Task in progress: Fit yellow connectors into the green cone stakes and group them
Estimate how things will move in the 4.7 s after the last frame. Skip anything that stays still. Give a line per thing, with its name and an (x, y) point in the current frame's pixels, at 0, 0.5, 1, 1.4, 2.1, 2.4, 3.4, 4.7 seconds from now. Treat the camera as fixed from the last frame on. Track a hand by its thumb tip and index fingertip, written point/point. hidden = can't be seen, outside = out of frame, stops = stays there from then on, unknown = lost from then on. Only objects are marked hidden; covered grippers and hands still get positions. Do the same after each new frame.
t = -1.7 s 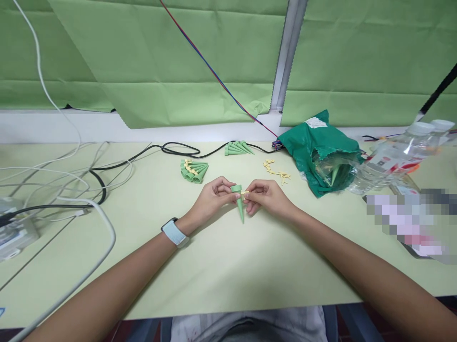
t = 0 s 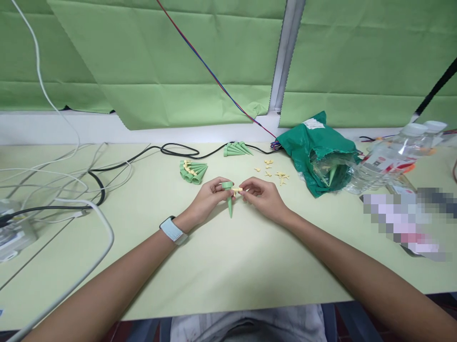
left hand: (235, 192)/(233, 186) (237, 193)/(235, 195) (240, 196)/(237, 193) (239, 194)/(237, 192) (241, 196)/(239, 193) stops
right hand: (240, 192)/(240, 191) (244, 195)/(238, 198) (242, 191)/(246, 203) (244, 193)/(243, 192) (245, 192)/(254, 203) (244, 193)/(251, 206) stops

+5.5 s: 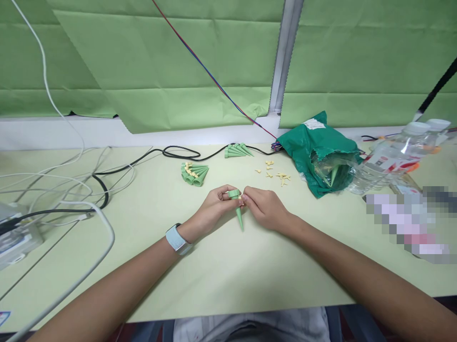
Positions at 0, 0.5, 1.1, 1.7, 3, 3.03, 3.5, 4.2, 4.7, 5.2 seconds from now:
green cone stake: (238, 208) (238, 207) (237, 207) (242, 202) (217, 174) (213, 173) (202, 175) stops
yellow connector: (241, 198) (241, 196) (242, 194) (243, 193) (218, 170) (212, 169) (200, 173) (203, 172) hidden hidden
left hand: (246, 200)/(243, 197) (245, 199)/(241, 196) (245, 200)/(241, 198) (242, 197)/(242, 190) (216, 179)/(212, 174) (212, 177)/(208, 172) (207, 181)/(199, 180) (208, 182)/(201, 172) (210, 183)/(205, 176) (208, 182)/(204, 177)
right hand: (244, 196)/(249, 205) (244, 195)/(249, 205) (243, 195)/(249, 205) (245, 188)/(252, 201) (252, 190)/(246, 181) (253, 190)/(247, 181) (251, 191)/(246, 189) (251, 193)/(246, 192) stops

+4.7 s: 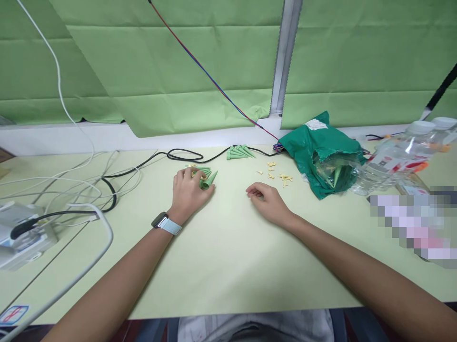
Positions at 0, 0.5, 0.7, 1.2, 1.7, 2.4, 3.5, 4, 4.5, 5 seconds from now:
green cone stake: hidden hidden (236, 156) (236, 156) (228, 166) (234, 194) (237, 197) (242, 200) stops
left hand: (212, 185)/(208, 178) (211, 183)/(207, 179) (210, 184)/(206, 178) (212, 184)/(208, 176) (214, 185)/(215, 175) (233, 186)/(237, 178) (238, 193)/(239, 184) (240, 199)/(237, 189) stops
right hand: (253, 196)/(248, 195) (254, 197)/(247, 196) (254, 197)/(247, 196) (243, 171)/(239, 167) (235, 168)/(230, 167) (259, 181)/(256, 181) (247, 191)/(247, 189) (246, 192)/(250, 187) (247, 190)/(250, 190) (246, 193)/(249, 192)

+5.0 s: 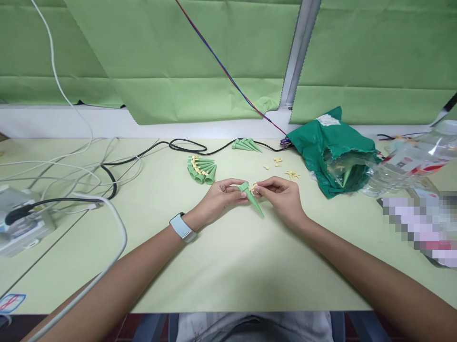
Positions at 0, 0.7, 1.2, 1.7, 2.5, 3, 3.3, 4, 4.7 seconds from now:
green cone stake: (251, 198) (252, 199) (251, 199) (245, 194) (238, 194) (239, 198) (241, 201) stops
yellow connector: (266, 168) (266, 168) (266, 168) (263, 175) (257, 186) (253, 189) (251, 192) stops
right hand: (255, 187)/(257, 187) (254, 189)/(256, 189) (253, 190)/(255, 189) (264, 175)/(261, 172) (260, 188)/(256, 188) (258, 190)/(254, 191) (252, 194)/(250, 195) (254, 197)/(252, 197) (256, 191)/(255, 198)

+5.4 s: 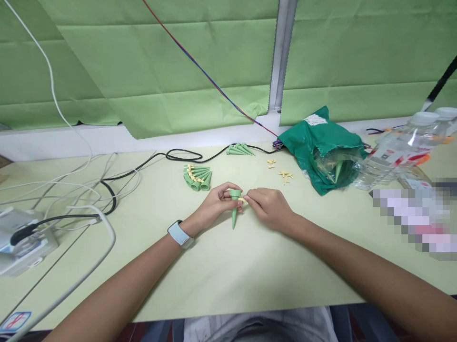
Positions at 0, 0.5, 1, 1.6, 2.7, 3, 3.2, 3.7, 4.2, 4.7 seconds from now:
green cone stake: (235, 207) (234, 206) (237, 206) (238, 207) (239, 208) (241, 201) (242, 201) (244, 206) (245, 207) (235, 189)
yellow connector: (241, 199) (240, 198) (241, 197) (243, 199) (243, 197) (246, 192) (246, 191) (247, 194) (247, 196) (234, 183)
yellow connector: (245, 201) (244, 198) (244, 198) (245, 200) (247, 193) (248, 191) (249, 191) (250, 194) (250, 195) hidden
left hand: (243, 201)/(242, 193) (243, 200)/(243, 192) (245, 201)/(242, 192) (248, 203)/(242, 194) (246, 200)/(245, 193) (240, 194)/(242, 185) (240, 195)/(242, 186) (241, 199)/(243, 190) (243, 200)/(245, 196) (230, 191)/(225, 188)
right hand: (247, 198)/(248, 205) (244, 198)/(248, 207) (246, 196)/(249, 206) (245, 192)/(252, 206) (245, 194)/(249, 206) (246, 190)/(249, 194) (244, 194)/(248, 192) (245, 198)/(248, 196) (246, 200)/(247, 198) (251, 195)/(248, 187)

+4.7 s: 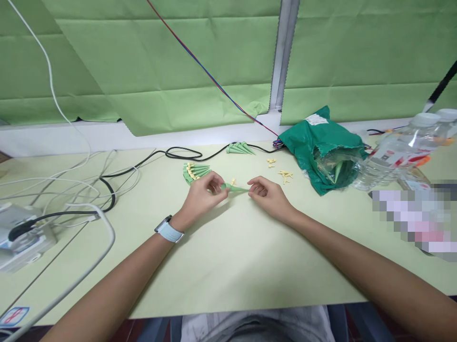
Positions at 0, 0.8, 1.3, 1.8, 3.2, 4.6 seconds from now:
green cone stake: (235, 188) (218, 178) (212, 179) (208, 181) hidden hidden
green cone stake: hidden (237, 150) (237, 150) (237, 150) (233, 184) (233, 194)
left hand: (229, 190)/(224, 187) (219, 185)/(217, 183) (204, 180)/(206, 175) (212, 182)/(212, 174) (224, 181)/(228, 172) (232, 186)/(234, 179)
right hand: (251, 194)/(248, 187) (226, 193)/(221, 179) (218, 190)/(214, 178) (221, 185)/(219, 175) (237, 186)/(236, 192) (283, 174)/(280, 174)

